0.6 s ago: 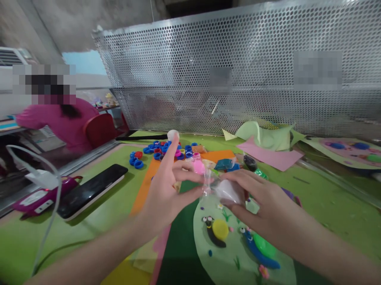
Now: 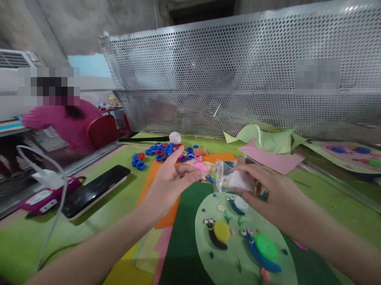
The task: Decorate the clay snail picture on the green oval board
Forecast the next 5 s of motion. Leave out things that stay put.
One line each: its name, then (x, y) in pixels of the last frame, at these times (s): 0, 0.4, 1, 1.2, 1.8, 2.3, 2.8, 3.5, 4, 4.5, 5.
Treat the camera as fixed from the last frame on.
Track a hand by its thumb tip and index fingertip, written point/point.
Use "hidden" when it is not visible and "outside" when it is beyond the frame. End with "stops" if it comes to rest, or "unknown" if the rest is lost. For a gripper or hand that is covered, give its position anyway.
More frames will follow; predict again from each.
clear plastic bag of white clay: (235, 179) (238, 179) (241, 183) (243, 186) (241, 185) (241, 185) (223, 186) (223, 188) (232, 176) (232, 178) (225, 183)
left hand: (203, 169)/(182, 146) (203, 172)/(200, 155) (215, 200)/(219, 172) (211, 209)/(229, 192) (207, 196)/(221, 184) (207, 188)/(214, 178) (206, 186)/(209, 162) (204, 183)/(202, 151) (199, 168)/(197, 155) (204, 175)/(202, 161) (205, 177)/(203, 161)
right hand: (239, 188)/(232, 173) (242, 182)/(240, 177) (225, 194)/(222, 184) (219, 207)/(216, 214) (237, 180)/(232, 178) (243, 190)/(241, 180) (229, 192)/(221, 178) (230, 194)/(221, 180) (235, 182)/(232, 169) (236, 183)/(232, 171) (231, 189)/(225, 175)

